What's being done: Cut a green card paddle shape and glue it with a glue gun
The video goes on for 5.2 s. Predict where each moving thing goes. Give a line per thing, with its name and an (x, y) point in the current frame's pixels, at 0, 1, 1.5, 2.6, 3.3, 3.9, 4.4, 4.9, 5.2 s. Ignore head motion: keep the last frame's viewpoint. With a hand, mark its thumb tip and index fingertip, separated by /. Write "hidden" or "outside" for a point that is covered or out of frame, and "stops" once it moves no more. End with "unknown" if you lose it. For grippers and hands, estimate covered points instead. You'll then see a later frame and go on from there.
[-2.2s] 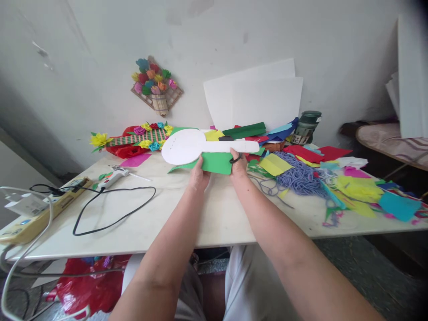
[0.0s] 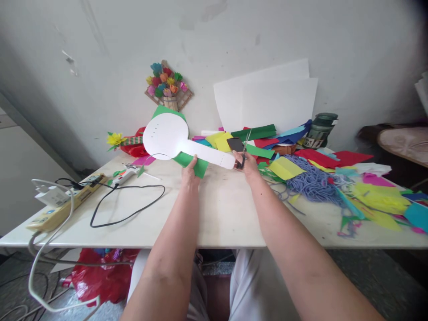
green card with white paddle cutout: (183, 146) (203, 147) (207, 135) (205, 135) (206, 135) (205, 132) (206, 132) (205, 134) (199, 133)
black-handled scissors: (243, 155) (235, 162) (235, 157) (229, 160) stops
left hand: (197, 156)/(192, 153) (205, 163)/(204, 158) (183, 155)/(199, 152) (212, 159)/(214, 156) (212, 159)/(214, 154) (214, 158)/(216, 156) (208, 157)/(211, 156) (214, 160)/(210, 155) (209, 159)/(206, 156)
right hand: (234, 152)/(236, 154) (226, 171)/(227, 166) (225, 164)/(226, 159) (218, 163)/(220, 152) (218, 163)/(219, 154) (219, 163)/(223, 158) stops

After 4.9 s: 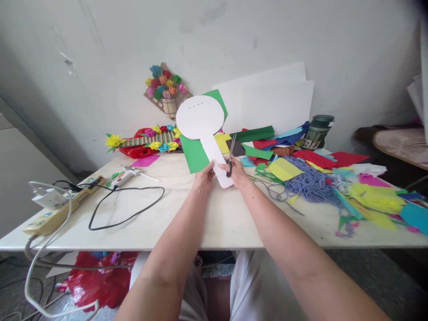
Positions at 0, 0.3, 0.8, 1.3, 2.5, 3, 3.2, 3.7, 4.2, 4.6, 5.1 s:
green card with white paddle cutout: (205, 136) (198, 135) (195, 138) (199, 137) (211, 132) (222, 132) (218, 133) (214, 136) (215, 138) (216, 139) (231, 140)
black-handled scissors: (231, 160) (230, 159) (232, 160) (230, 164) hidden hidden hidden hidden (231, 175) stops
left hand: (213, 162)/(209, 157) (209, 161)/(206, 158) (205, 160)/(201, 159) (206, 161)/(202, 158) (214, 161)/(210, 157) (206, 167)/(208, 147) (213, 167)/(221, 153) (216, 162)/(221, 152) unknown
right hand: (220, 164)/(223, 160) (218, 164)/(224, 159) (227, 164)/(229, 163) (228, 168)/(231, 169) (219, 163)/(224, 169) (224, 160)/(226, 163) (223, 161)/(224, 164) (224, 157)/(222, 163) (220, 159)/(213, 165) (224, 154)/(223, 164) (225, 157)/(226, 154)

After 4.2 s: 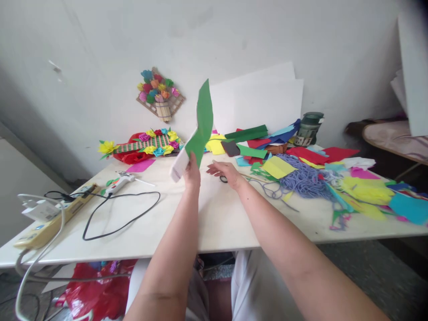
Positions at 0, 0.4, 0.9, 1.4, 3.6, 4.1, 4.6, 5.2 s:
green card with white paddle cutout: (209, 139) (210, 140) (224, 141) (225, 143) (215, 137) (243, 135) (241, 141) (214, 145)
right hand: (214, 160)/(208, 167) (218, 156)/(218, 165) (219, 158)/(220, 156) (218, 162)/(222, 156) (200, 172)/(203, 175) (210, 161)/(211, 166) (219, 157)/(223, 161) (216, 170)/(219, 167)

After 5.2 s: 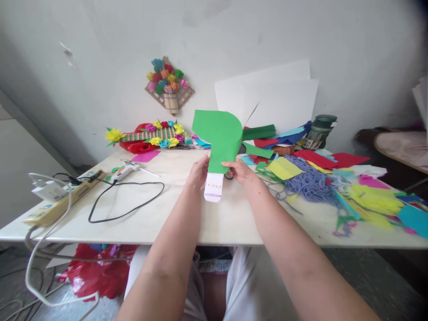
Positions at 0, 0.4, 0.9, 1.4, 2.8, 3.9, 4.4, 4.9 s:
green card with white paddle cutout: (221, 141) (219, 140) (213, 136) (214, 135) (209, 133) (203, 138) stops
left hand: (208, 155)/(215, 159) (212, 159)/(212, 161) (212, 157)/(211, 159) (215, 160)/(214, 158) (212, 159)/(211, 156) (207, 154)/(205, 160) stops
right hand: (222, 165)/(225, 163) (221, 165)/(224, 166) (218, 163)/(221, 164) (219, 161)/(222, 161) (217, 159)/(219, 163) (212, 165)/(214, 164) (213, 164)/(217, 165) (217, 158)/(215, 157)

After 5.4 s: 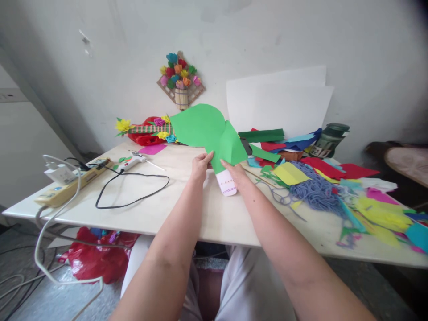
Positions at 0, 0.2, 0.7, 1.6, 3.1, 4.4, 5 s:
green card with white paddle cutout: (212, 136) (212, 136) (213, 137) (211, 137) (214, 137) (203, 138) (192, 134)
left hand: (214, 153)/(211, 159) (214, 153)/(211, 160) (211, 150)/(211, 158) (212, 151)/(208, 156) (220, 159)/(212, 162) (212, 157)/(205, 161) (206, 152)/(201, 157)
right hand: (220, 161)/(221, 160) (220, 162)/(221, 161) (219, 162)/(222, 161) (219, 163)/(222, 158) (237, 156)/(247, 148) (218, 164)/(213, 164) (233, 163)/(230, 164)

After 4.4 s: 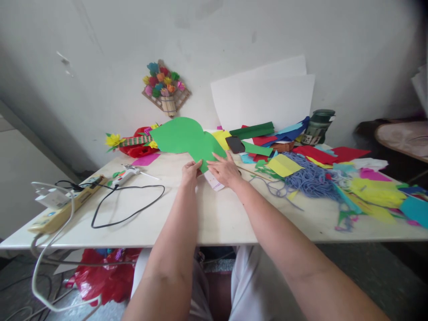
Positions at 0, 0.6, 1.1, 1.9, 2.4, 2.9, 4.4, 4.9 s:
green card with white paddle cutout: (193, 143) (181, 140) (152, 137) (50, 151) (49, 149) (46, 145) (181, 151) (175, 150)
white glue gun: (126, 176) (126, 176) (126, 176) (121, 179) (128, 172) (135, 164) (212, 150) (195, 146)
left hand: (204, 160)/(198, 165) (197, 156)/(193, 161) (171, 153)/(166, 158) (76, 177)/(71, 182) (73, 178)/(70, 184) (85, 169)/(84, 175) (188, 170)/(184, 172) (186, 170)/(183, 172)
right hand: (211, 167)/(206, 167) (226, 163)/(224, 164) (202, 167)/(201, 167) (128, 179)/(132, 180) (119, 180)/(124, 176) (138, 166)/(141, 168) (200, 156)/(205, 147) (186, 147)/(188, 147)

